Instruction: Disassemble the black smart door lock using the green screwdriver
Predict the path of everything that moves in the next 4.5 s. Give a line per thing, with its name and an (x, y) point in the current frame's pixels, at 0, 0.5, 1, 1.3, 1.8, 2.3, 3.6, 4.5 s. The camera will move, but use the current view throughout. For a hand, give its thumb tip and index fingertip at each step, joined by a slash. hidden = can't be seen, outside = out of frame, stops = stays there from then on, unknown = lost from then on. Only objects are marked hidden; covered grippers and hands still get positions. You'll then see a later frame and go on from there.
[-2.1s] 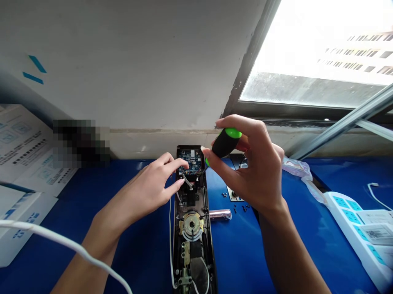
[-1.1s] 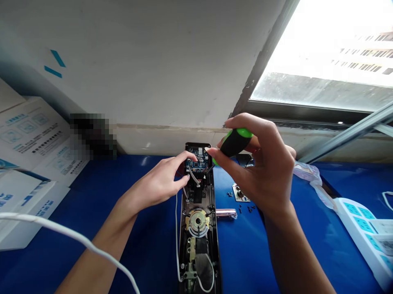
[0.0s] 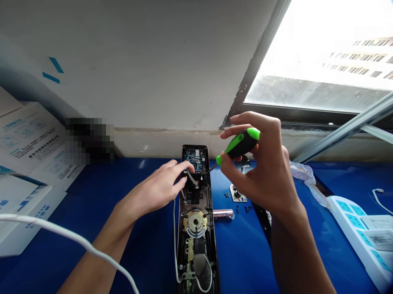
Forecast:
left hand: (188, 177)/(194, 172) (188, 177)/(195, 173) (187, 178)/(196, 173) (189, 176)/(199, 172) (191, 174)/(201, 171) (191, 175)/(201, 171) (195, 178)/(197, 172) (196, 179)/(197, 172)
right hand: (226, 158)/(231, 123) (225, 153)/(229, 128) (225, 154)/(225, 131) (226, 154)/(226, 130) (221, 155)/(227, 126) (222, 158)/(229, 122) (219, 157)/(226, 127) (224, 155)/(228, 128)

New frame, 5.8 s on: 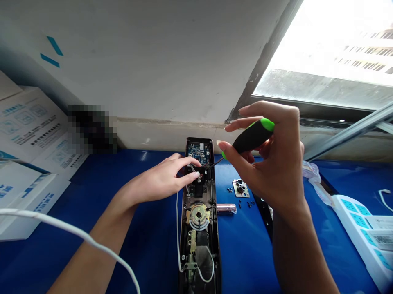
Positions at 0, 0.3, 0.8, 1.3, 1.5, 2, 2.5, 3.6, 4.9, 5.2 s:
green and black screwdriver: (244, 141) (243, 139) (244, 140) (243, 140) (244, 140) (244, 139) (242, 139) (289, 132) (277, 146) (284, 154)
left hand: (201, 172)/(201, 165) (201, 172)/(201, 165) (201, 173)/(201, 165) (201, 173)/(200, 165) (202, 173)/(201, 165) (201, 173)/(201, 165) (201, 173)/(201, 165) (213, 170)/(214, 165) (228, 179)/(238, 179) (233, 177)/(237, 184)
right hand: (227, 149)/(242, 117) (229, 155)/(240, 114) (228, 150)/(242, 115) (226, 150)/(241, 115) (230, 152)/(244, 113) (225, 151)/(242, 115) (227, 153)/(238, 114) (268, 140)/(311, 101) (269, 158)/(267, 124) (280, 166)/(270, 138)

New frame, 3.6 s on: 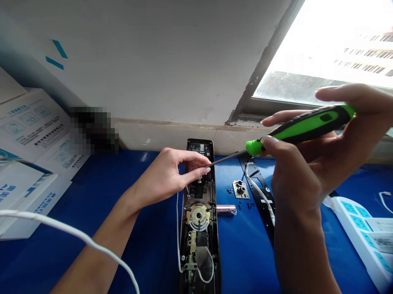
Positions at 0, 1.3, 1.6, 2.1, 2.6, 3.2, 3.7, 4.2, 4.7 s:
green and black screwdriver: (287, 135) (276, 148) (284, 156) (293, 164) (292, 162) (266, 158) (240, 161) (248, 161) (249, 160)
left hand: (213, 171)/(215, 167) (228, 180)/(238, 180) (233, 178)/(237, 185) (227, 183)/(232, 189) (230, 185)/(239, 187) (202, 163)/(204, 162) (202, 163)/(206, 165) (212, 165)/(216, 164) (208, 162)/(210, 156)
right hand: (267, 142)/(308, 105) (269, 160)/(266, 126) (279, 168)/(269, 140) (293, 173)/(282, 150) (292, 173)/(278, 149) (263, 172)/(251, 143) (238, 171)/(227, 148) (246, 171)/(234, 147) (244, 172)/(235, 142)

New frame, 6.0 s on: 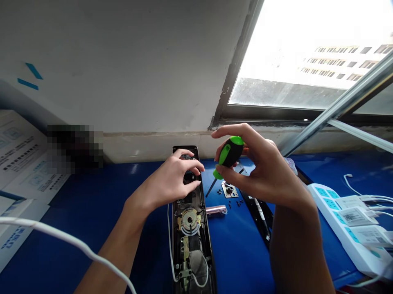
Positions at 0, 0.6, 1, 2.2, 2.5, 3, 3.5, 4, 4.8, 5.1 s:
green and black screwdriver: (227, 158) (224, 137) (192, 153) (185, 148) (182, 150) (187, 153) (195, 154) (188, 162) (205, 160) (203, 161)
black smart door lock body: (190, 220) (190, 220) (190, 220) (190, 219) (192, 222) (195, 224) (197, 225) (196, 225) (197, 230) (197, 231)
left hand: (199, 180)/(204, 173) (172, 165)/(171, 165) (176, 169)/(172, 170) (177, 170)/(173, 166) (175, 174)/(173, 158) (180, 177)/(180, 151) stops
right hand: (222, 170)/(212, 138) (215, 140)/(233, 109) (188, 162)/(181, 128) (177, 155)/(174, 123) (171, 161)/(171, 122) (174, 167)/(173, 126) (186, 168)/(184, 124) (179, 171)/(170, 139) (190, 161)/(194, 151) (196, 167)/(189, 144)

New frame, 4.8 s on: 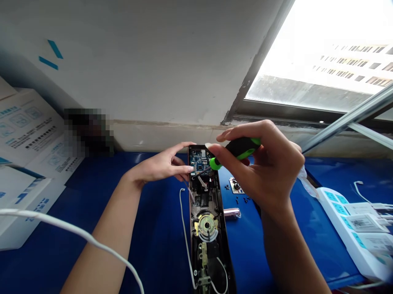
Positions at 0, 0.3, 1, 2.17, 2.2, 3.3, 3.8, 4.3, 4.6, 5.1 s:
green and black screwdriver: (233, 152) (232, 153) (225, 161) (231, 152) (231, 153) (234, 152) (237, 153) (240, 149) (285, 138) hidden
small black screw: hidden hidden hidden hidden hidden hidden hidden hidden (218, 165) (230, 170)
left hand: (196, 169)/(196, 146) (197, 170)/(196, 145) (197, 169)/(195, 145) (198, 168)/(196, 145) (198, 168)/(196, 145) (197, 168)/(196, 144) (197, 166)/(196, 144) (193, 160)/(193, 140) (197, 150)/(202, 144) (235, 175)/(233, 175)
right hand: (214, 152)/(223, 142) (222, 158)/(220, 134) (213, 167)/(202, 138) (218, 161)/(219, 131) (216, 160)/(218, 133) (212, 160)/(222, 128) (219, 161)/(220, 126) (225, 160)/(222, 122) (248, 153)/(282, 98) (332, 141)/outside

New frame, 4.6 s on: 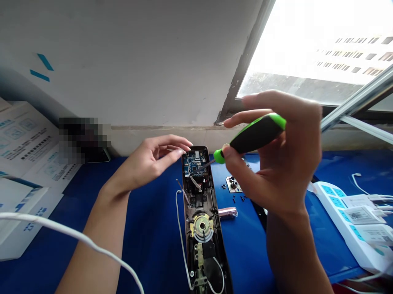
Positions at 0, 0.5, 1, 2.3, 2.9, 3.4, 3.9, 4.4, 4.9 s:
green and black screwdriver: hidden hidden outside outside (250, 198) (232, 229) (225, 234) stops
small black screw: (199, 167) (221, 170) hidden hidden hidden hidden hidden hidden hidden
small black plastic cover: (200, 201) (200, 201) (200, 201) (200, 201) (200, 201) (200, 201) (200, 201) (200, 201) (193, 190)
left hand: (186, 152)/(192, 147) (225, 174)/(224, 174) (224, 178)/(228, 184) (233, 170)/(236, 158) (218, 203)/(221, 169) (213, 199)/(218, 168) (212, 193)/(210, 163) (182, 192)/(182, 175) (182, 197)/(184, 178)
right hand: (230, 154)/(246, 102) (307, 139)/(371, 79) (315, 155)/(314, 121) (284, 163)/(285, 138) (232, 187)/(233, 185) (219, 210)/(217, 205) (220, 216)/(214, 208) (205, 183)/(205, 184) (199, 184)/(198, 190)

